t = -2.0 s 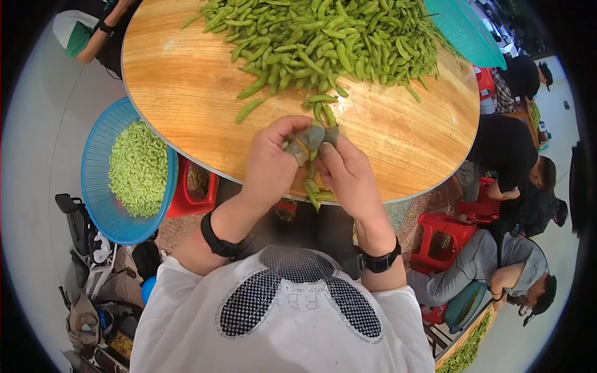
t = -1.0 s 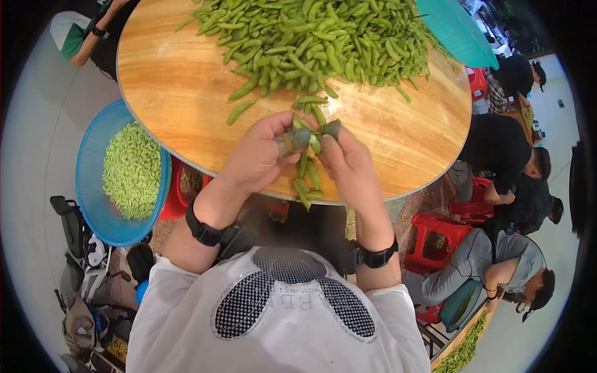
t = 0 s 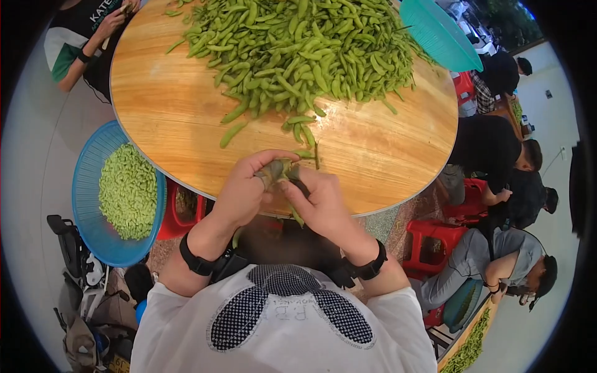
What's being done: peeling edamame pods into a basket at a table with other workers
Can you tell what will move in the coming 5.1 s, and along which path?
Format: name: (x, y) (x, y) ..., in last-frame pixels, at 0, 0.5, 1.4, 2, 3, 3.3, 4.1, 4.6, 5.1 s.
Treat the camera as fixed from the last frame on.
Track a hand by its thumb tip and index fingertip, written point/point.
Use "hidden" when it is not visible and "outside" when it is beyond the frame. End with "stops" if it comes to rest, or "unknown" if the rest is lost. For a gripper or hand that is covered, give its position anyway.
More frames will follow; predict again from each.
green edamame pod: (303, 154) (303, 141) (293, 178) (299, 171) hidden hidden hidden hidden hidden
green edamame pod: hidden hidden hidden hidden (295, 158) (290, 159) (302, 183) (299, 152) (291, 158)
left hand: (277, 177)/(295, 161) (270, 166)/(281, 146) (292, 164)/(294, 167) (288, 166)/(294, 157) (288, 184)/(300, 163) (296, 170)/(302, 161) (300, 170)/(293, 173) (308, 164)/(307, 163) (284, 142)/(290, 139)
right hand: (282, 185)/(289, 186) (311, 151)/(324, 145) (302, 175)/(299, 189) (302, 177)/(309, 178) (315, 172)/(322, 171) (320, 163)/(313, 170) (318, 182)/(306, 188) (311, 176)/(307, 181) (298, 167)/(307, 173)

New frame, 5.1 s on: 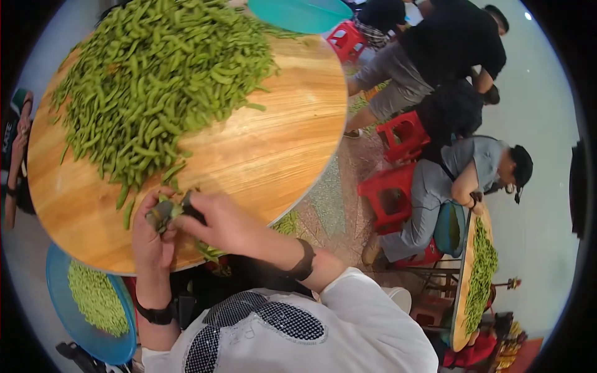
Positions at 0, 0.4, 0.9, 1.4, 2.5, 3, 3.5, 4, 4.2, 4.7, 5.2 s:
green edamame pod: (175, 211) (175, 222) (182, 235) hidden hidden hidden hidden hidden hidden hidden hidden
green edamame pod: hidden hidden hidden (178, 202) (181, 217) (186, 215) hidden hidden hidden hidden hidden
green edamame pod: (173, 171) (173, 171) (173, 171) (173, 171) (173, 171) (173, 171) (174, 170) (169, 210) (165, 233) (181, 228) (178, 224)
left hand: (163, 200)/(168, 194) (162, 206)/(166, 199) (149, 220)/(147, 204) (179, 227)/(176, 211) (174, 221)/(172, 207) (176, 215)/(175, 204) (108, 239)/(101, 227) (100, 268)/(82, 252) (184, 258)/(177, 232) (174, 223)/(166, 212) (187, 225)/(187, 215)
right hand: (181, 217)/(196, 215) (178, 232)/(190, 225) (191, 229)/(205, 226) (190, 204)/(198, 198) (191, 213)/(195, 227) (194, 207)/(196, 220) (187, 174)/(194, 164) (185, 210)/(186, 204) (188, 239)/(188, 235) (195, 228)/(200, 242) (195, 222)/(197, 232)

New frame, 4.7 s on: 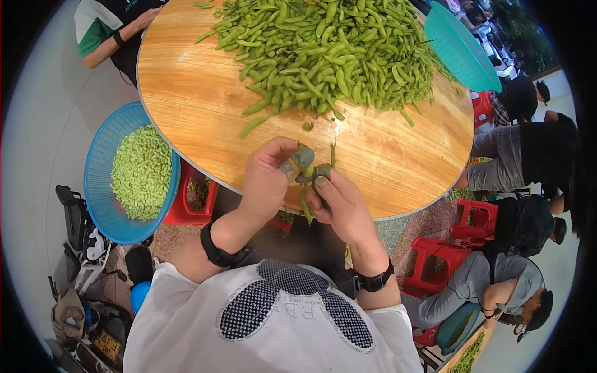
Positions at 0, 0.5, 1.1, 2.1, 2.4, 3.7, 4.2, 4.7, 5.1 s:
green edamame pod: (309, 170) (306, 165) (284, 154) hidden hidden hidden hidden hidden hidden
left hand: (300, 162)/(301, 148) (314, 172)/(318, 163) (278, 159)/(291, 147) (301, 177)/(310, 167) (302, 186)/(313, 173) (301, 169)/(307, 159) (307, 182)/(318, 167) (304, 186)/(309, 168) (218, 136)/(220, 118)
right hand: (318, 179)/(314, 193) (320, 174)/(315, 184) (320, 132)/(328, 133) (311, 167)/(308, 148) (321, 166)/(316, 150) (311, 164)/(314, 148) (327, 159)/(331, 158) (320, 154)/(324, 147) (273, 145)/(277, 132)

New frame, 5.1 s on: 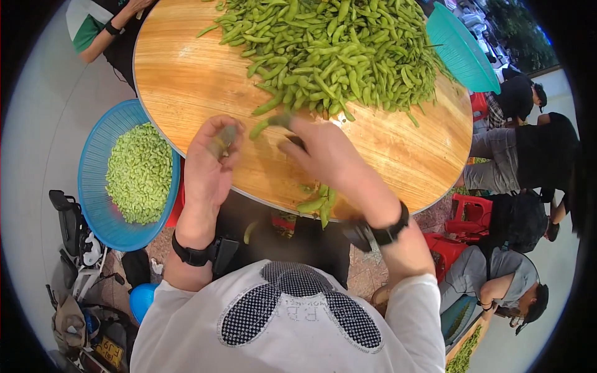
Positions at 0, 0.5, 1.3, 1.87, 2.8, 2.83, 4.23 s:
long curved edamame pod: (261, 127) (296, 171) (320, 169) (318, 156) hidden hidden hidden
left hand: (226, 138)/(229, 119) (296, 174)/(305, 154) (316, 171)/(325, 166) (313, 175)/(320, 136) (323, 185)/(333, 148) (322, 184)/(336, 151) (311, 171)/(322, 170)
right hand: (284, 147)/(287, 134) (307, 166)/(308, 173) (327, 179)/(318, 186) (337, 154)/(328, 159) (332, 164)/(329, 168) (334, 160)/(332, 167) (331, 150)/(335, 158)

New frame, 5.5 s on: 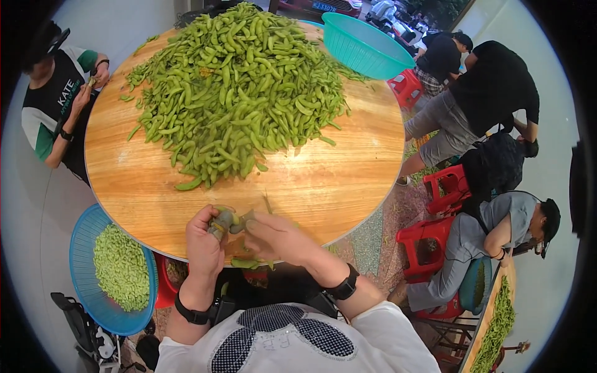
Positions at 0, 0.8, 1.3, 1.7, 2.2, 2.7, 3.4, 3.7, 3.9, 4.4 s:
green edamame pod: hidden hidden (256, 192) (261, 220) (247, 233) (247, 212) (244, 215) (265, 228) hidden hidden
left hand: (230, 216)/(229, 211) (231, 232)/(234, 213) (243, 227)/(248, 205) (247, 210)/(247, 202) (240, 222)/(242, 220) (250, 213)/(252, 207) (239, 214)/(242, 199) (237, 224)/(239, 208) (231, 216)/(230, 205) (252, 214)/(255, 194)
right hand: (250, 222)/(255, 238) (248, 199)/(258, 204) (264, 203)/(267, 204) (273, 222)/(277, 236) (254, 236)/(258, 244) (266, 219)/(270, 219) (252, 219)/(259, 215) (263, 208)/(263, 205) (261, 184)/(269, 178) (279, 187)/(280, 192)

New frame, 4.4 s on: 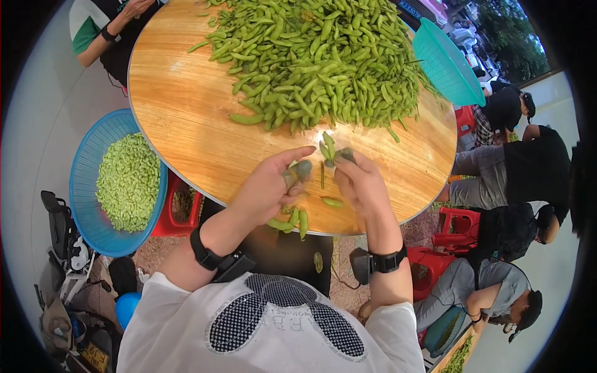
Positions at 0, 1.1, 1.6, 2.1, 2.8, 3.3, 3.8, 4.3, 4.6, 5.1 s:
green edamame pod: (327, 147) (308, 183) (281, 162) hidden hidden hidden hidden hidden hidden hidden
green edamame pod: hidden (312, 136) (311, 135) (296, 182) (305, 189) (302, 173) (275, 157) (293, 183) hidden hidden
green edamame pod: hidden hidden hidden hidden hidden hidden (300, 204) (300, 204) (297, 210) (309, 196)
left hand: (307, 174)/(316, 156) (300, 182)/(302, 171) (280, 170)/(289, 157) (293, 170)/(299, 157) (298, 186)/(300, 175) (297, 172)/(301, 159) (266, 153)/(277, 137) (279, 177)/(292, 168) (284, 186)/(296, 174) (295, 206)/(305, 192)
right hand: (339, 158)/(337, 163) (314, 184)/(311, 189) (319, 145)/(326, 148) (312, 170)/(305, 177) (314, 187)/(311, 200) (312, 172)/(312, 184) (306, 176)/(318, 172) (320, 158)/(331, 156) (305, 204)/(314, 201) (314, 201)/(314, 202)

